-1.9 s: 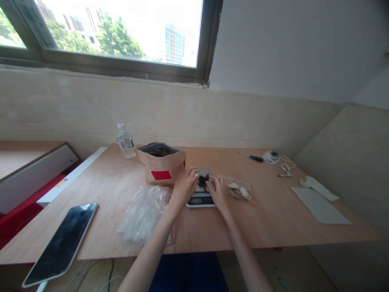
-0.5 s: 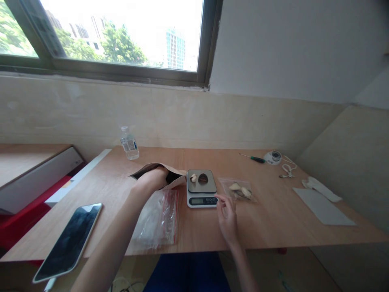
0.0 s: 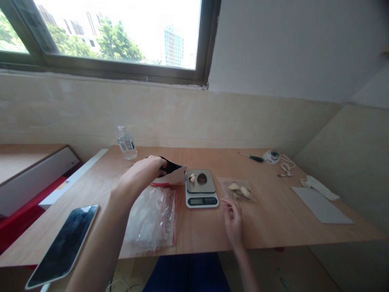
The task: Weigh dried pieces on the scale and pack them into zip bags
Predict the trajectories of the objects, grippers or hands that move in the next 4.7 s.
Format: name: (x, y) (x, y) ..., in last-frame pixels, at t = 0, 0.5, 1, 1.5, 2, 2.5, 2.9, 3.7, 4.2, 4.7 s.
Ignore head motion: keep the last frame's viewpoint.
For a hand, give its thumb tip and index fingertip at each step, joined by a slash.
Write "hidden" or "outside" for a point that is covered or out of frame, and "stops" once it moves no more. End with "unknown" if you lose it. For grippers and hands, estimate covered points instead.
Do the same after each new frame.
kraft paper pouch with red label: (169, 173) (162, 166) (162, 166) (168, 167) (164, 168) (168, 188) (169, 189) (170, 189) (169, 187) (172, 184)
curled brown dried piece: hidden (199, 177) (205, 186) stops
left hand: (165, 168)/(165, 173) (200, 182)/(201, 178) (205, 181)/(207, 176) (166, 152)/(168, 154) (152, 160)/(147, 145) (151, 196)/(150, 189) (153, 208)/(153, 203) (159, 209)/(157, 204) (158, 203)/(157, 197) (160, 184)/(158, 179)
right hand: (225, 205)/(221, 201) (224, 206)/(219, 203) (225, 206)/(220, 204) (225, 206)/(220, 205) (225, 207)/(220, 206) (175, 240)/(159, 229) (164, 224)/(152, 208) (167, 204)/(162, 194) (172, 210)/(162, 203) (179, 203)/(172, 194)

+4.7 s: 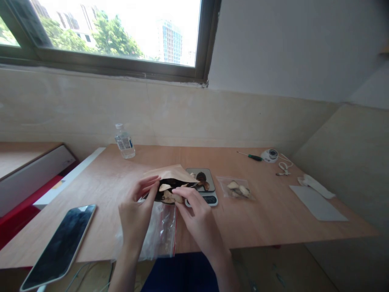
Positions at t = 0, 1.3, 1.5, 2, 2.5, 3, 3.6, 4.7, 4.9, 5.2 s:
kraft paper pouch with red label: (171, 183) (161, 163) stops
cream lobed dried piece: hidden (206, 167) (209, 165) (216, 166) (225, 193) (227, 194) (226, 194) (232, 215) stops
flat tan and dark dried piece: hidden hidden hidden hidden (205, 268) (192, 185) stops
left hand: (159, 184)/(156, 178) (196, 279)/(211, 271) (177, 281)/(193, 256) (182, 272)/(191, 264) (204, 262)/(210, 246) (194, 188)/(193, 180) (176, 205)/(179, 203) (174, 216)/(173, 217) (184, 195)/(183, 191) (191, 188)/(189, 187)
right hand: (179, 203)/(171, 194) (210, 168)/(211, 166) (212, 168)/(213, 166) (221, 169)/(222, 168) (231, 196)/(232, 193) (231, 197)/(232, 195) (230, 198)/(231, 195) (235, 211)/(235, 208) stops

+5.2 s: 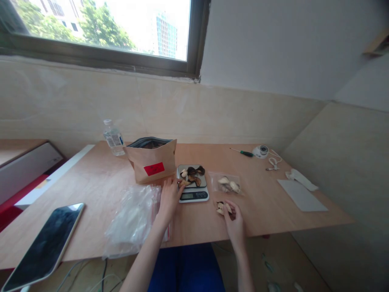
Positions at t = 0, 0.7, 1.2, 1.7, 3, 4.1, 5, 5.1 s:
curled brown dried piece: (195, 181) (195, 181) (212, 202) (229, 204) stops
cream lobed dried piece: (222, 208) hidden hidden (213, 180) (201, 179) stops
flat tan and dark dried piece: (184, 183) (184, 207) (199, 227) (204, 221) (217, 212) (217, 212) (188, 195) (185, 198)
left hand: (183, 185)/(182, 183) (189, 209)/(188, 209) (198, 226)/(197, 225) (202, 224)/(202, 220) (162, 208)/(165, 204) (160, 214)/(160, 213) stops
right hand: (225, 206)/(225, 202) (207, 186)/(207, 183) (216, 197)/(216, 198) (207, 179)/(209, 178) (225, 210)/(225, 203) (205, 194)/(201, 190) (189, 196)/(187, 194) (191, 194)/(187, 195)

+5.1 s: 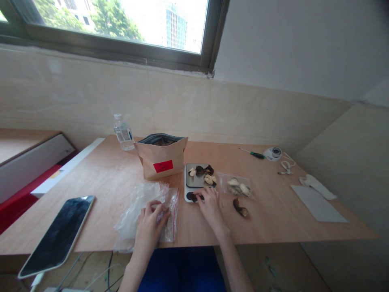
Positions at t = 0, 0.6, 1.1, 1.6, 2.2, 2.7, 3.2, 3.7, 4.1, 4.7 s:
clear zip bag with red seal: hidden hidden hidden hidden hidden (158, 216) (169, 212) (170, 200) (178, 201) (182, 202)
cream lobed dried piece: (210, 179) (210, 179) (207, 179) (205, 179) (205, 179) (205, 179) (205, 179) (205, 179) (202, 177) (195, 175)
flat tan and dark dried piece: (192, 197) (194, 202) (198, 177) (196, 178) (196, 178) (196, 178) (196, 178) (196, 178) (195, 179) hidden
left hand: (167, 211)/(166, 211) (167, 211)/(167, 211) (166, 211)/(167, 210) (167, 211)/(166, 210) (166, 210)/(166, 211) (175, 213)/(174, 212) (171, 210)/(171, 213) (151, 202)/(152, 204) (164, 195)/(164, 195) (170, 192)/(172, 192)
right hand: (198, 193)/(194, 194) (194, 203)/(191, 203) (204, 178)/(201, 172) (210, 181)/(206, 175) (228, 210)/(222, 209) (224, 212)/(217, 211) (178, 211)/(179, 205) (200, 193)/(197, 187) (197, 181)/(195, 177) (196, 179)/(194, 181)

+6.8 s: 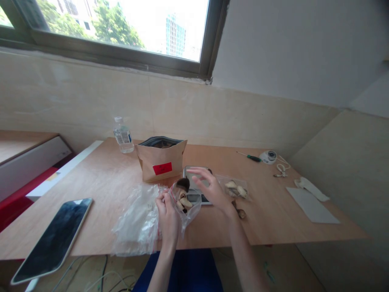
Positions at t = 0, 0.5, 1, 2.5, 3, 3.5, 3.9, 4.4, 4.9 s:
clear zip bag with red seal: (185, 204) (183, 206) (183, 207) (189, 201) (181, 214) (182, 211) (186, 208) (186, 219) (190, 221)
left hand: (166, 193)/(168, 195) (164, 194)/(166, 197) (164, 195)/(167, 195) (173, 198)/(178, 191) (173, 201)/(177, 195) (170, 202)/(164, 191) (178, 210)/(170, 191) (170, 205)/(172, 205) (171, 204)/(173, 203)
right hand: (195, 177)/(188, 171) (206, 174)/(203, 168) (202, 188)/(196, 181) (199, 212)/(194, 215) (188, 230)/(187, 228) (207, 214)/(203, 215) (202, 204)/(198, 198) (209, 205)/(200, 198) (217, 206)/(211, 204)

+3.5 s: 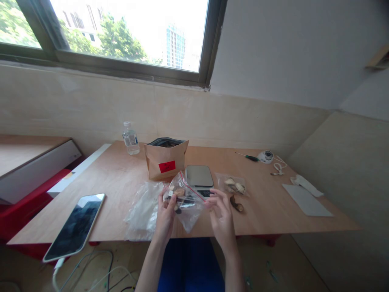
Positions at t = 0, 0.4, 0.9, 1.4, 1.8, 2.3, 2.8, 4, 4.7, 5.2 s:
clear zip bag with red seal: (185, 202) (189, 200) (189, 210) (193, 211) (194, 211) (194, 209) (196, 209) (191, 207) stops
left hand: (175, 194)/(169, 187) (182, 201)/(174, 186) (175, 196)/(177, 198) (176, 196)/(177, 196) (176, 197)/(176, 196) (176, 195)/(176, 196) (178, 196)/(179, 197) (181, 198)/(183, 198) (183, 201)/(184, 200) (179, 198)/(180, 199)
right hand: (208, 203)/(204, 205) (203, 196)/(200, 192) (209, 197)/(202, 193) (216, 198)/(211, 198) (219, 199)/(213, 197) (214, 198)/(209, 199) (214, 199)/(213, 199) (197, 194)/(193, 199) (196, 197)/(194, 204) (202, 198)/(198, 203)

